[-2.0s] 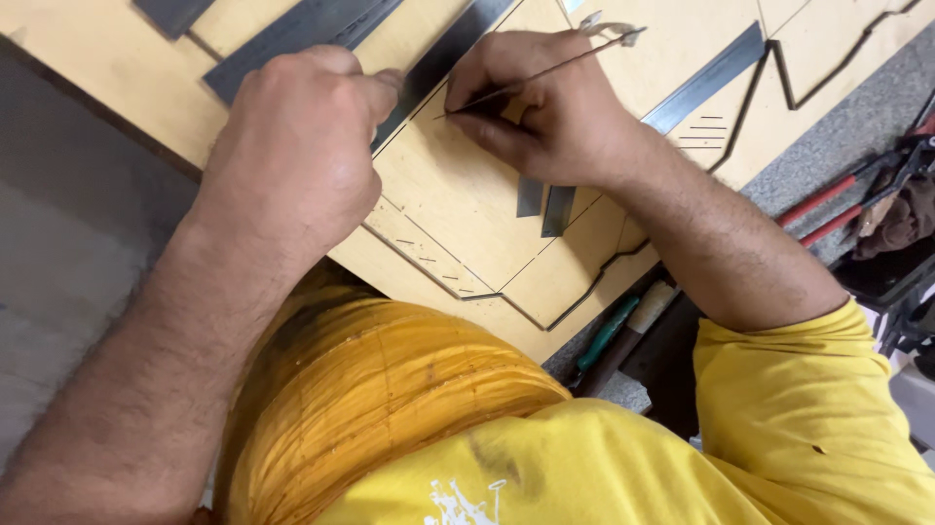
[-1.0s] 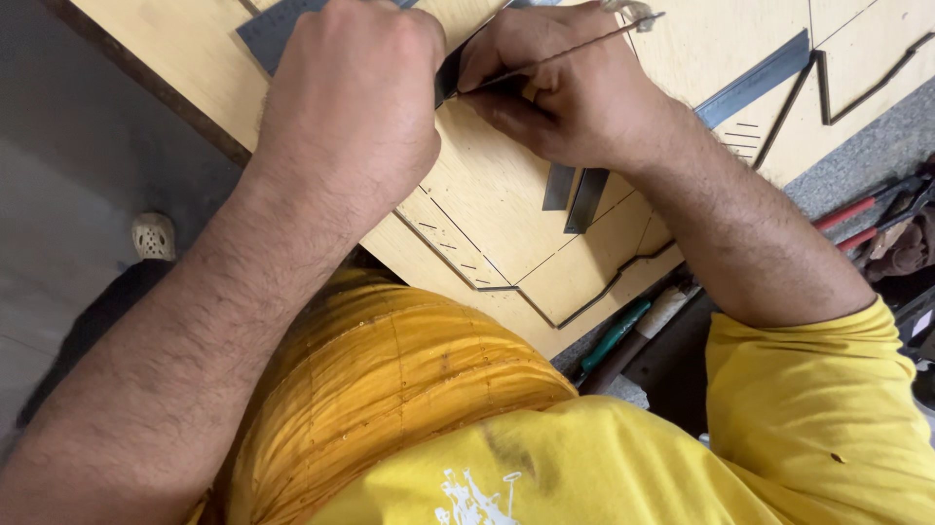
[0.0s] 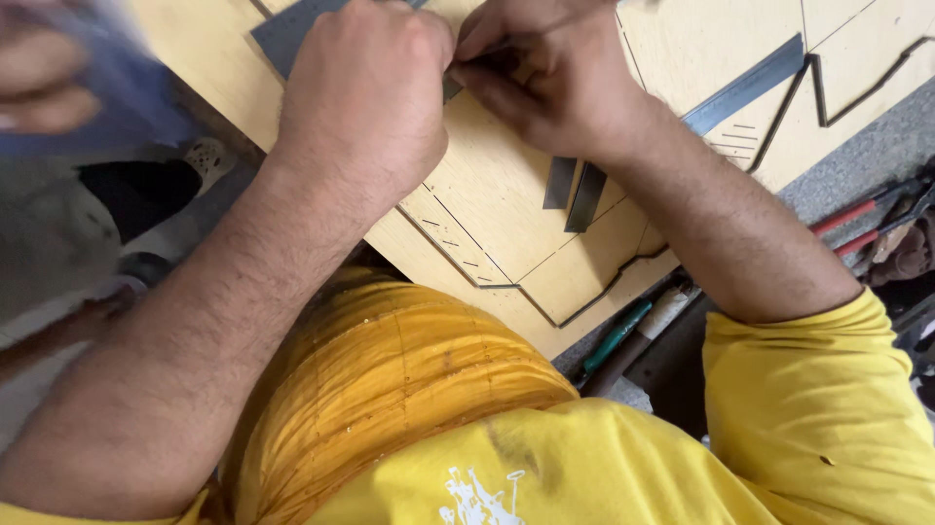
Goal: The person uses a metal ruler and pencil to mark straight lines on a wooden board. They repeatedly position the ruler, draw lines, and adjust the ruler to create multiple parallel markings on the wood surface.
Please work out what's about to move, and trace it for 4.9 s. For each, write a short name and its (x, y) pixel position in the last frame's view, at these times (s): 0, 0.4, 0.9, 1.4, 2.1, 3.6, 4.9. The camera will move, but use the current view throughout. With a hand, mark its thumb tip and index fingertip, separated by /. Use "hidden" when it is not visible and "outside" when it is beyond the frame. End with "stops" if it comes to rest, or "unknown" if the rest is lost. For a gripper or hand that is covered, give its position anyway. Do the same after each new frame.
thin reddish-brown marking pencil: (541, 29) (609, 40) (599, 34) (587, 30) (645, 43) outside hidden
long steel rule strip: (456, 79) (511, 22) outside outside stops
long steel rule strip: (297, 26) (297, 26) (297, 26) (297, 26) (498, 15) (514, 25) (534, 40)
left hand: (412, 78)/(432, 67) (385, 84)/(407, 73) outside (312, 77)/(290, 43) (2, 145)/(143, 131) (430, 81)/(457, 38) (447, 78)/(487, 24)
right hand: (471, 70)/(476, 58) (513, 103)/(523, 85) (505, 103)/(515, 85) (504, 98)/(513, 79) (532, 103)/(540, 83) (559, 36)/(574, 24) outside

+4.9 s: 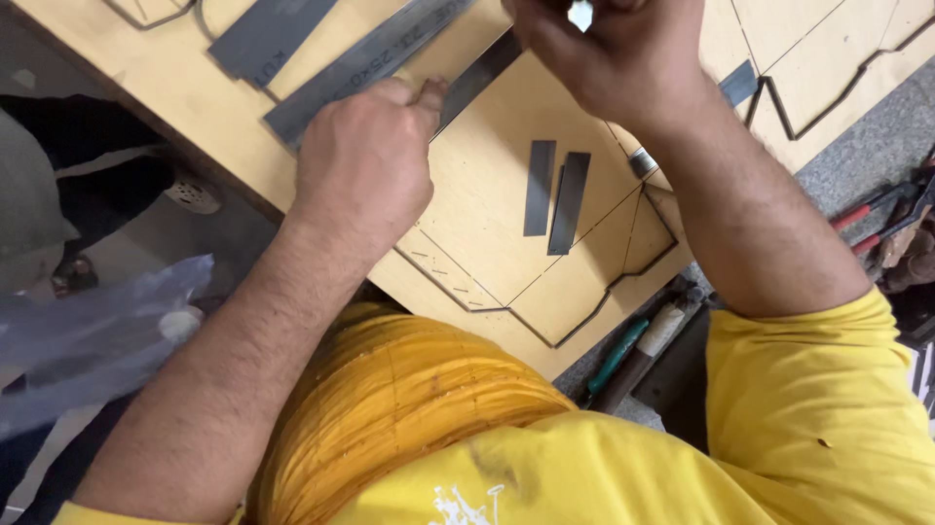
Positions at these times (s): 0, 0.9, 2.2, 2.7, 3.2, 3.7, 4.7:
thin reddish-brown marking pencil: hidden (525, 102) (507, 55) (548, 86) (542, 80) (560, 70) outside
long steel rule strip: (476, 79) (448, 88) (410, 116) outside (267, 4) stops
long steel rule strip: (365, 61) (365, 61) (365, 61) (365, 61) (365, 61) (392, 30) (419, 104)
left hand: (411, 118)/(441, 69) (363, 128)/(384, 116) (377, 122)/(391, 117) (308, 81)/(313, 54) (299, 72)/(271, 31) (338, 94)/(315, 91) (396, 133)/(380, 122)
right hand: (526, 15)/(523, 7) (460, 146)/(463, 131) (427, 83)/(433, 73) (475, 141)/(477, 125) (469, 140)/(475, 126) (480, 141)/(486, 128) (489, 93)/(489, 44)

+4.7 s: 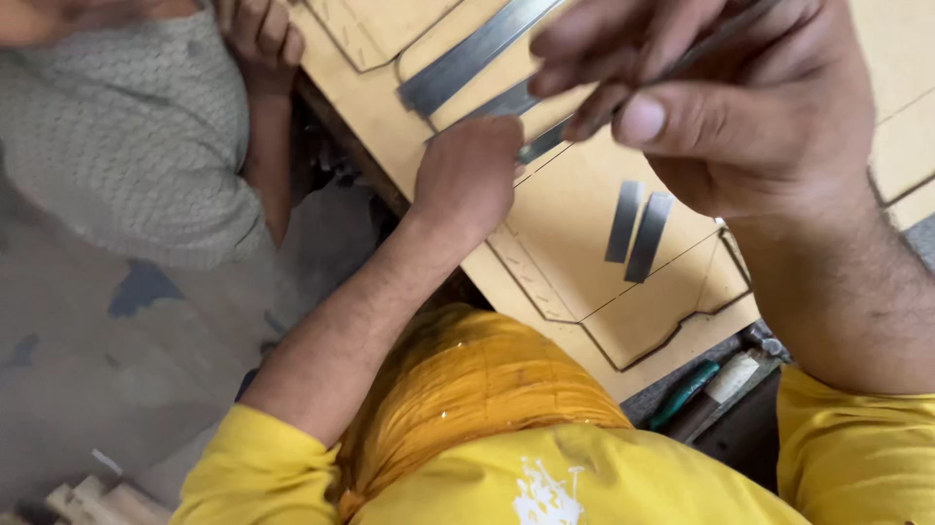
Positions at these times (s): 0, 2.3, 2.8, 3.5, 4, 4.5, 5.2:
thin reddish-brown marking pencil: (701, 51) hidden (674, 122) (593, 143) (588, 140) (588, 152) (646, 109)
long steel rule strip: (544, 141) (596, 126) (586, 128) (568, 131) (568, 124) (570, 120) (568, 106)
left hand: (517, 164)/(507, 154) (513, 169)/(556, 131) (511, 167)/(514, 148) (493, 170)/(521, 160) (496, 164)/(519, 158) (502, 163)/(520, 159) (493, 153)/(502, 135)
right hand: (631, 105)/(639, 77) (629, 91)/(631, 86) (626, 145)/(633, 136) (552, 179)/(551, 163) (548, 179)/(550, 163) (545, 177)/(554, 161) (571, 151)/(580, 142)

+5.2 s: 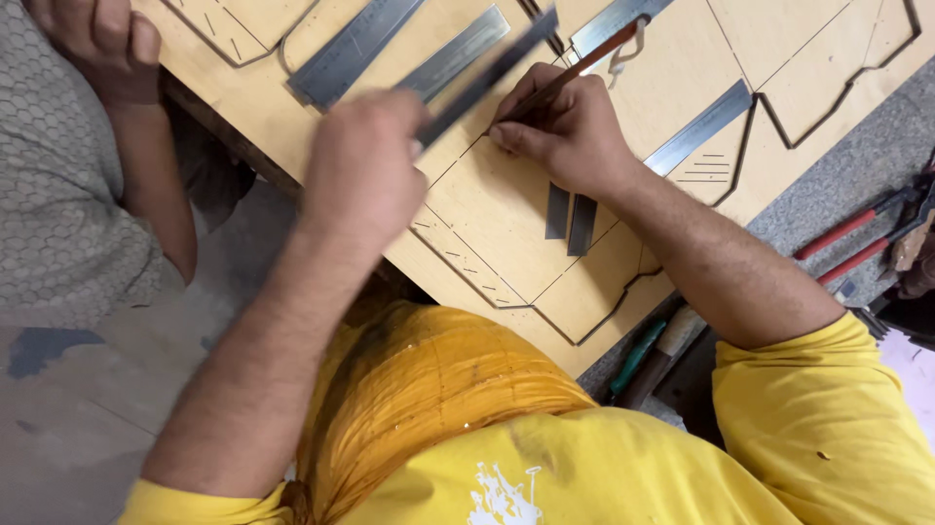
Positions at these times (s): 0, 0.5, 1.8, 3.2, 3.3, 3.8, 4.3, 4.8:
thin reddish-brown marking pencil: (567, 76) (572, 62) (654, 68) (551, 82) (551, 81) (568, 82) (554, 99) (540, 117)
long steel rule strip: (482, 82) (358, 18) (388, 52) (388, 52) (388, 52) (388, 52) (388, 52) hidden
long steel rule strip: (450, 58) (450, 58) (510, 97) (497, 101) (498, 100) (497, 100) (499, 103) (471, 127)
left hand: (415, 141)/(420, 119) (338, 74)/(321, 37) (455, 145)/(454, 126) (456, 122)/(466, 114) (459, 118)/(465, 116) (468, 115)/(449, 137) (444, 131)/(464, 104) (425, 145)/(440, 140)
right hand: (497, 128)/(505, 117) (501, 120)/(512, 111) (615, 93)/(622, 89) (528, 104)/(532, 97) (529, 104)/(534, 96) (531, 102)/(533, 95) (540, 54)/(536, 56) (493, 146)/(504, 145)

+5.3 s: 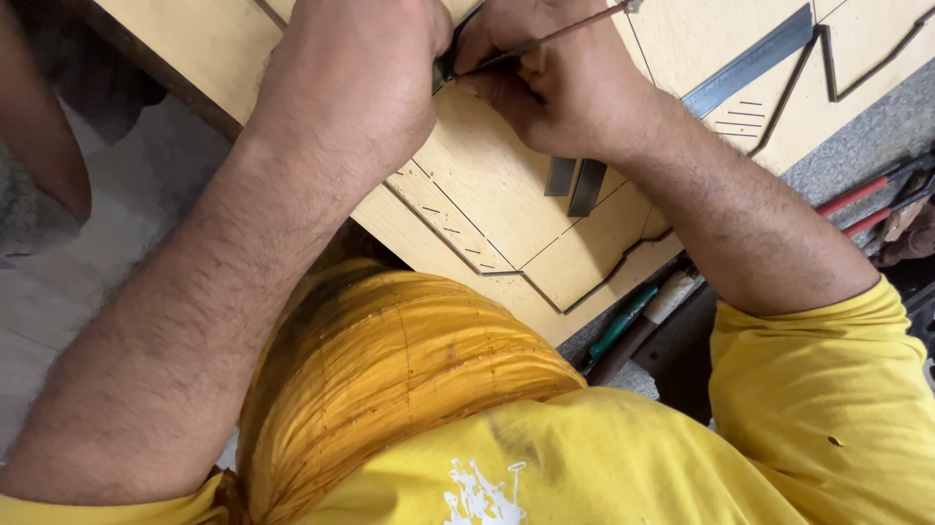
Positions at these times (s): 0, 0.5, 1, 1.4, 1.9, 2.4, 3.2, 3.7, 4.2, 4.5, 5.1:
thin reddish-brown marking pencil: (544, 39) (530, 77) (597, 12) (600, 28) (611, 14) outside outside outside outside outside hidden
long steel rule strip: (450, 55) (451, 49) (474, 41) outside outside stops
long steel rule strip: outside outside outside outside outside outside (495, 2) (494, 7) (487, 14) stops
left hand: (414, 63)/(431, 57) (421, 63)/(435, 58) (403, 71)/(432, 52) outside (361, 30)/outside (433, 69)/(414, 49) (445, 63)/(431, 44) (439, 70)/(467, 14) (437, 71)/(471, 2) (437, 66)/(469, 4) (438, 61)/(470, 31)
right hand: (470, 79)/(477, 74) (481, 68)/(477, 74) (482, 52)/(496, 41) (498, 70)/(513, 63) (503, 68)/(520, 57) outside (621, 18)/(638, 12) (554, 8)/(566, 3) (542, 17)/outside (543, 12)/outside outside

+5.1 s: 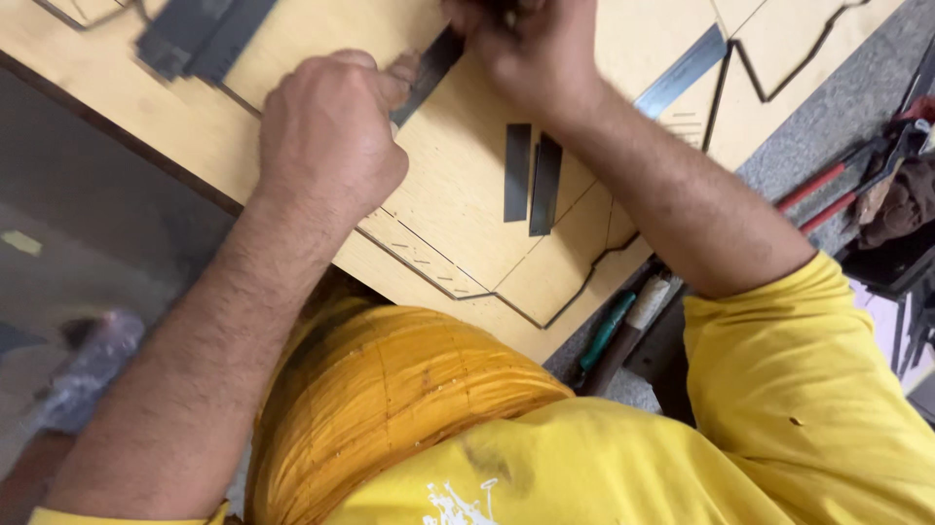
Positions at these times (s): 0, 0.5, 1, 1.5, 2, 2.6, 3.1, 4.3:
thin reddish-brown marking pencil: hidden hidden hidden (430, 85) (424, 82) (443, 78) (554, 51) (581, 261)
long steel rule strip: (431, 70) (392, 110) (397, 107) (389, 119) (387, 115) (391, 118) (403, 67) outside
left hand: (388, 118)/(413, 89) (364, 146)/(356, 104) (347, 139)/(360, 122) (354, 127)/(357, 103) (355, 122)/(356, 99) (359, 126)/(361, 90) (333, 119)/(348, 100) (285, 11)/outside
right hand: (457, 13)/(463, 13) (433, 22)/(440, 25) (443, 64)/(447, 66) (410, 132)/(413, 121) (410, 129)/(406, 119) (410, 101)/(396, 96) (479, 105)/(487, 100) (492, 253)/(505, 253)

